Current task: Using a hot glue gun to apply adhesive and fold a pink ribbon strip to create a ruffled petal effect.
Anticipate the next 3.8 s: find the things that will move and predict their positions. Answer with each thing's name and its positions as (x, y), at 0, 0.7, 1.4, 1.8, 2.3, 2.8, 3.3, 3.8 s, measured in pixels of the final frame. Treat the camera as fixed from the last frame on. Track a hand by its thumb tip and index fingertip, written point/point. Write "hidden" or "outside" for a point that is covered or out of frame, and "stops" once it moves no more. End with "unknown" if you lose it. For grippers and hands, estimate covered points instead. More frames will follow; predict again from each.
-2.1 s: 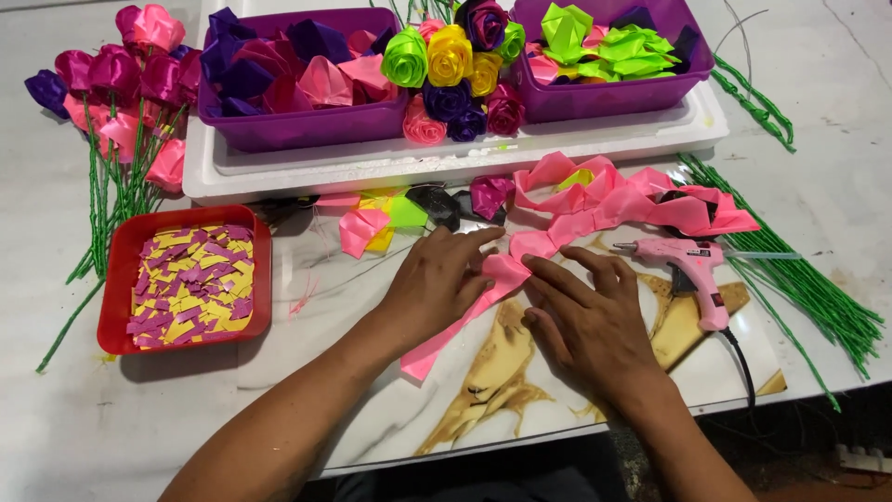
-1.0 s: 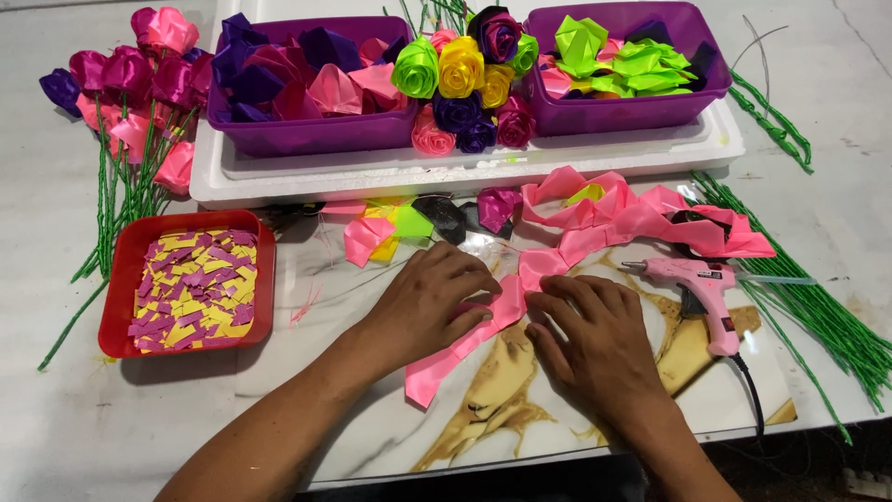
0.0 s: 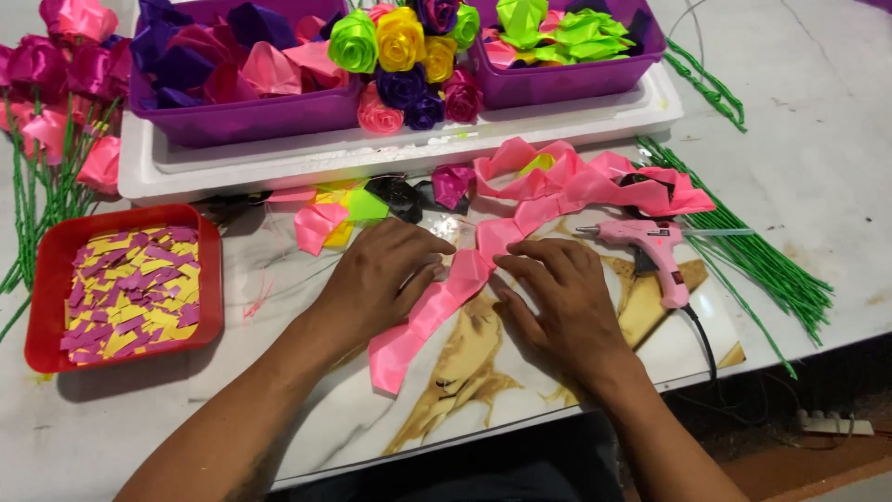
pink hot glue gun: (652, 240) (652, 242) (651, 271) (666, 275) (615, 308) (489, 371) (565, 289) (570, 274)
left hand: (440, 267)/(450, 254) (446, 283)/(435, 263) (424, 321)/(407, 306) (434, 311)/(429, 281) (438, 275)/(425, 267) (437, 278)/(427, 256) (444, 275)/(445, 266) (443, 269)/(445, 247)
right hand: (498, 289)/(496, 264) (675, 277)/(681, 246) (668, 304)/(697, 283) (668, 323)/(668, 297) (609, 341)/(609, 370) (494, 406)/(460, 411) (561, 321)/(536, 310) (570, 299)/(544, 290)

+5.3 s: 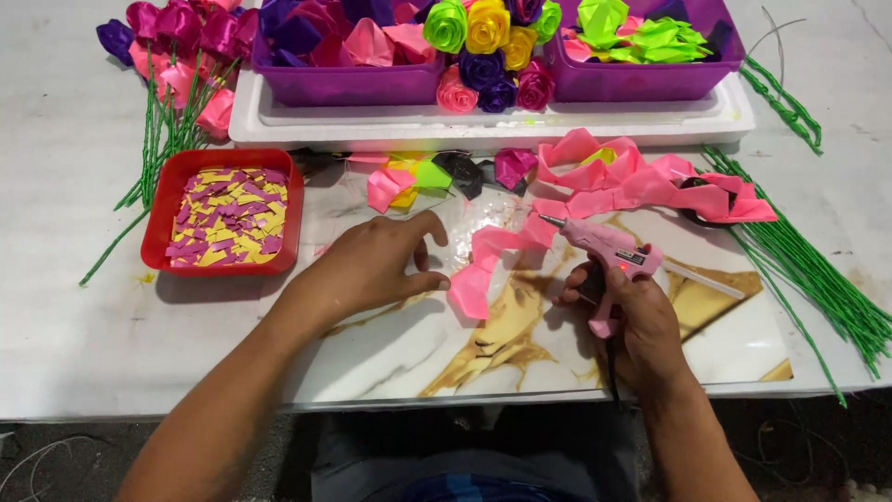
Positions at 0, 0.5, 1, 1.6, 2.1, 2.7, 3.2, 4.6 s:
pink hot glue gun: (613, 250) (611, 252) (611, 252) (588, 274) (539, 289) (533, 294) (530, 295) (540, 313)
long folded pink ribbon strip: (588, 204) (581, 199) (579, 194) (572, 193) stops
left hand: (442, 285)/(438, 251) (461, 271)/(469, 250) (467, 277)/(478, 255) (457, 289)/(467, 268) (449, 288)/(470, 270) (445, 282)/(470, 270) (443, 284)/(469, 269) (449, 289)/(466, 272)
right hand: (614, 272)/(587, 256) (616, 272)/(590, 258) (615, 273)/(588, 260) (586, 297)/(574, 296) (538, 304)/(542, 295) (529, 306)/(537, 294) (524, 309)/(536, 294) (530, 330)/(551, 314)

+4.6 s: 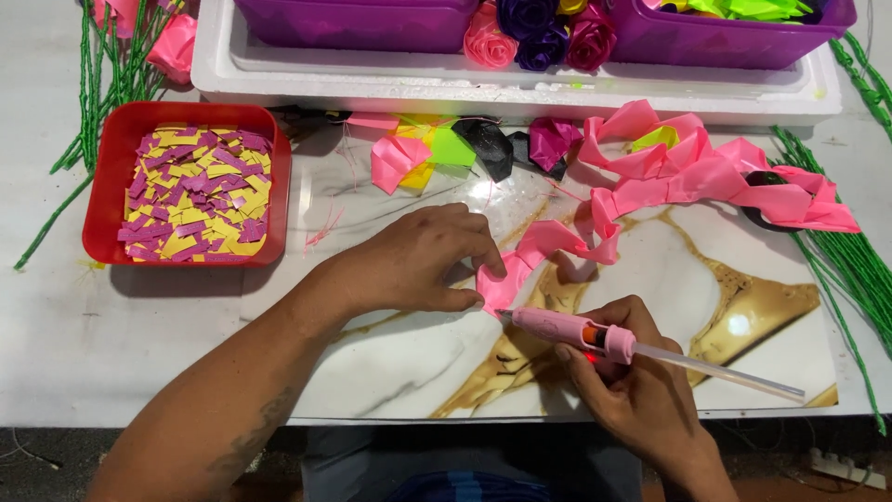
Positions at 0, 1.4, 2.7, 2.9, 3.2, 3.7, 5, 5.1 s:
pink hot glue gun: (577, 333) (591, 310) (577, 313) (579, 316) (581, 318) (586, 320) stops
right hand: (565, 352)/(591, 335) (583, 329)/(600, 317) (568, 323)/(591, 322) (569, 325)/(595, 324) (570, 327)/(596, 323) (576, 331)/(602, 329) (585, 338)/(608, 325) (584, 331)/(603, 319)

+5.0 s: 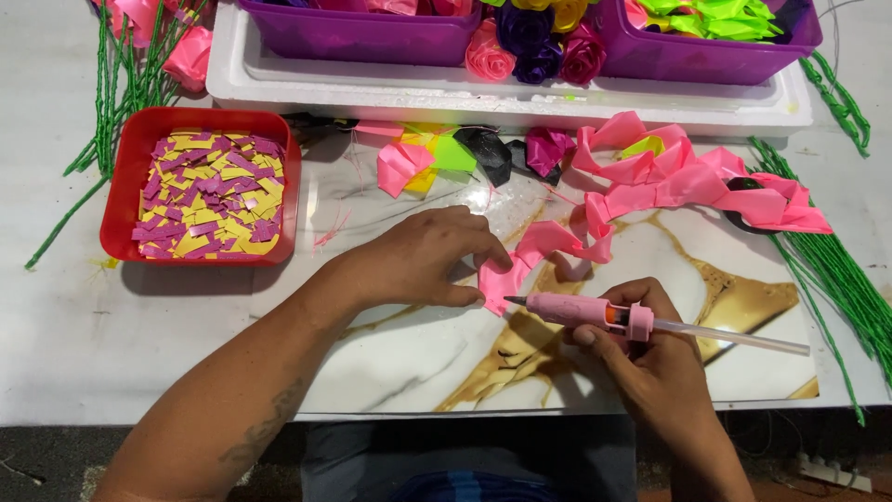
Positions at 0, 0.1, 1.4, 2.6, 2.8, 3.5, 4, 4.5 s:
pink hot glue gun: (592, 314) (589, 311) (584, 306) (588, 300) (587, 300) (597, 290) stops
right hand: (582, 329)/(604, 317) (582, 323)/(598, 311) (572, 316)/(602, 314) (575, 312)/(603, 305) (574, 314)/(603, 304) (582, 307)/(613, 299) stops

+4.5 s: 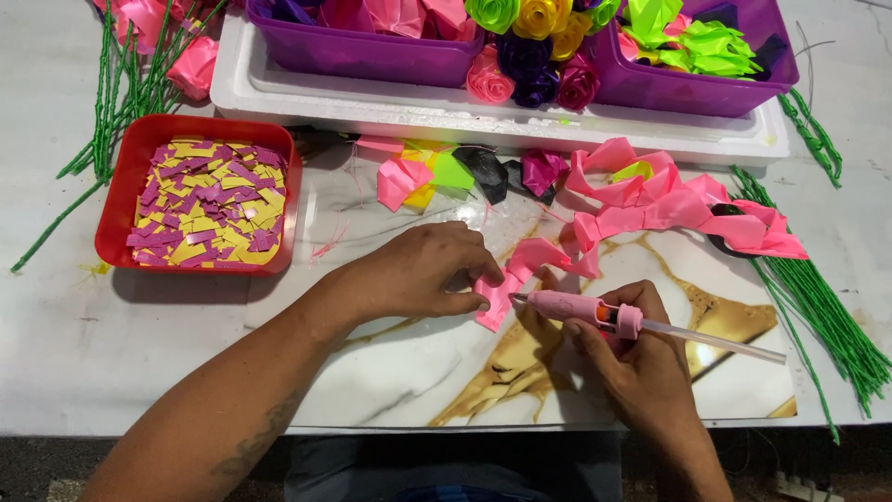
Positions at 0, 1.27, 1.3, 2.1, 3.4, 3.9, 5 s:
pink hot glue gun: (587, 311) (586, 304) (585, 304) (587, 303) (587, 325) (581, 325) (575, 328)
right hand: (574, 324)/(603, 323) (573, 318)/(605, 309) (573, 318)/(604, 309) (572, 317)/(605, 310) (578, 346)/(598, 328) (577, 344)/(592, 329) (568, 344)/(573, 334)

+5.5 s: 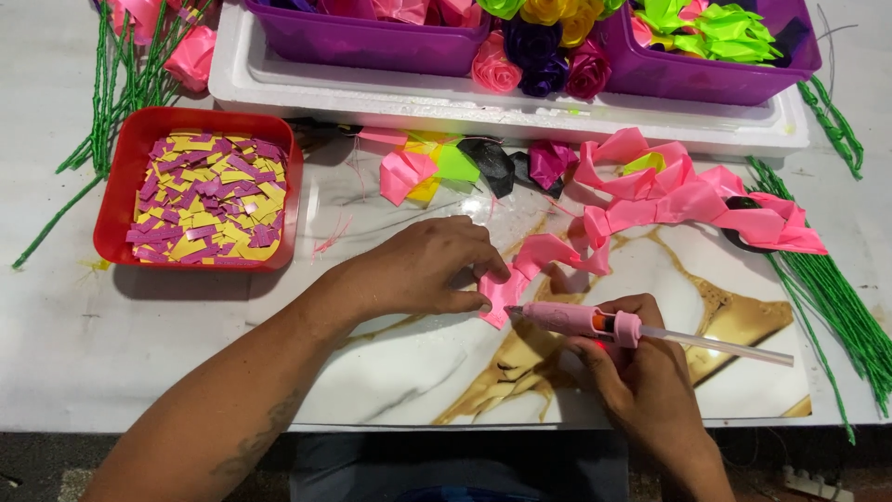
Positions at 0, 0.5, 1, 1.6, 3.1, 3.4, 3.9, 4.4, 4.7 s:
pink hot glue gun: (585, 322) (583, 325) (604, 317) (597, 314) (607, 316) (643, 307) (615, 301) (592, 309) (615, 312)
right hand: (577, 341)/(581, 333) (577, 352)/(601, 319) (591, 337)/(615, 323) (591, 330)/(613, 320) (587, 345)/(624, 319) (621, 337)/(648, 305) (601, 334)/(625, 298) (607, 346)/(606, 304) (608, 342)/(627, 310)

